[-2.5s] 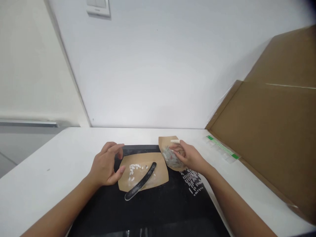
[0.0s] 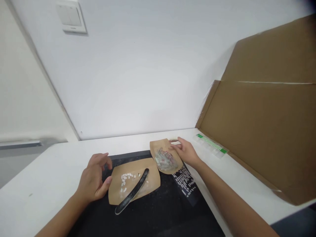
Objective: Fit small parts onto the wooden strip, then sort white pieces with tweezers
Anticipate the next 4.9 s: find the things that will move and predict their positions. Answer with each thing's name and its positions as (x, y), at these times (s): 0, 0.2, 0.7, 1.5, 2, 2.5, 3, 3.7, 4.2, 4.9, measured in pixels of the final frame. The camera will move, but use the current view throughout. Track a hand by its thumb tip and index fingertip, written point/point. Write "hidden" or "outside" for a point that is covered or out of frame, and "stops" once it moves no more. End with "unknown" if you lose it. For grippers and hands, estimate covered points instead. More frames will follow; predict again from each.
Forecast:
small brown paper tray of clear pieces: (165, 157) (165, 157) (165, 157) (165, 157) (163, 153) (162, 147) stops
left hand: (111, 175)/(111, 154) (111, 174)/(111, 155) (110, 172)/(111, 156) (111, 176)/(114, 159) (108, 175)/(113, 160) (110, 179)/(114, 162) (110, 178)/(115, 162) (111, 178)/(114, 161) (111, 179)/(115, 161) (113, 178)/(117, 165)
right hand: (171, 144)/(173, 143) (182, 136)/(181, 141) (194, 134)/(190, 142) (170, 186)/(161, 148) (168, 176)/(163, 159) (169, 163)/(166, 160) (168, 167)/(169, 159) (170, 163)/(169, 156) (169, 161)/(169, 153) (169, 150)/(172, 144)

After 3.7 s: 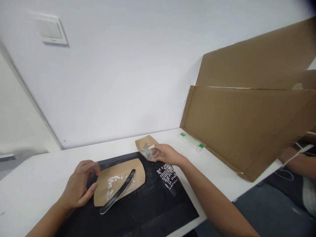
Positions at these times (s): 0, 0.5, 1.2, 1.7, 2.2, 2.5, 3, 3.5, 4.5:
left hand: (96, 181)/(99, 164) (97, 182)/(101, 164) (99, 181)/(102, 168) (100, 180)/(103, 170) (100, 179)/(103, 168) (100, 179)/(104, 167) (100, 180)/(104, 167) (107, 186)/(111, 177) (113, 203)/(115, 194)
right hand: (155, 161)/(154, 155) (153, 159)/(154, 151) (153, 149)/(155, 143) (154, 151)/(155, 149) (152, 159)/(149, 155) (152, 157)/(151, 155) (146, 154)/(144, 151) (140, 165)/(140, 160) (134, 179)/(138, 173)

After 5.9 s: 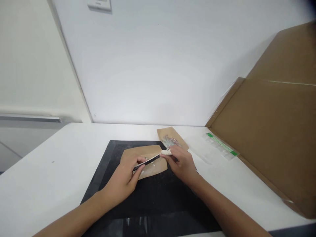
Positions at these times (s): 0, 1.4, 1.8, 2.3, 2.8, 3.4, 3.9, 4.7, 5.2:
left hand: (143, 166)/(146, 162) (145, 164)/(150, 156) (144, 165)/(149, 161) (144, 161)/(146, 159) (144, 162)/(146, 162) stops
right hand: (163, 154)/(172, 162) (158, 155)/(161, 160) (157, 154)/(160, 160) (155, 156)/(157, 160) (158, 153)/(159, 157) (158, 153)/(160, 157) (157, 155)/(160, 161) stops

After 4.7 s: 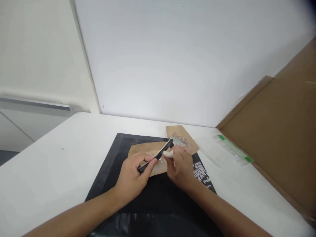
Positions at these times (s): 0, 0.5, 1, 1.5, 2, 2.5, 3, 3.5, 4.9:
black curved nail file: (157, 157) (157, 159) (158, 157) (158, 157) (159, 155) (159, 156) (162, 162) stops
right hand: (167, 152)/(170, 159) (166, 153)/(170, 161) (167, 153)/(170, 160) (167, 153)/(169, 159) (167, 152)/(170, 160) (181, 140)/(183, 143) (187, 139)/(191, 140) (186, 144)/(188, 142) (190, 146)/(192, 145)

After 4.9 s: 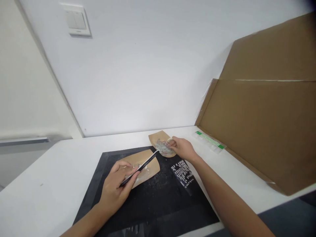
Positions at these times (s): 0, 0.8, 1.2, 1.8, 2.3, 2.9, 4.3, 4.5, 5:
black curved nail file: (141, 169) (140, 169) (140, 169) (140, 168) (137, 164) (137, 165) (137, 165) (137, 165) (135, 163)
left hand: (136, 174)/(139, 169) (136, 174)/(139, 169) (135, 174)/(138, 169) (135, 173)/(138, 168) (133, 169)/(135, 164) stops
right hand: (171, 148)/(172, 146) (168, 141)/(171, 139) (169, 140)/(170, 139) (167, 141)/(169, 143) (155, 156)/(156, 156) (151, 159)/(154, 156) (152, 162)/(151, 165) (151, 164)/(152, 164) (155, 159)/(156, 163)

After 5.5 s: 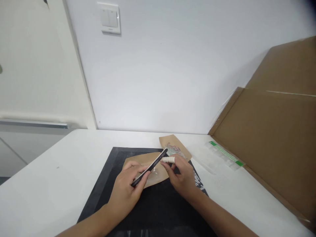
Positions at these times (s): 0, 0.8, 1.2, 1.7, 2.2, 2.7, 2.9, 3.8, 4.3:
right hand: (164, 162)/(165, 165) (162, 162)/(171, 171) (163, 161)/(166, 170) (158, 161)/(161, 169) (158, 163)/(161, 171) (159, 162)/(162, 170) (159, 162)/(162, 171) (165, 157)/(168, 165) (184, 146)/(186, 143)

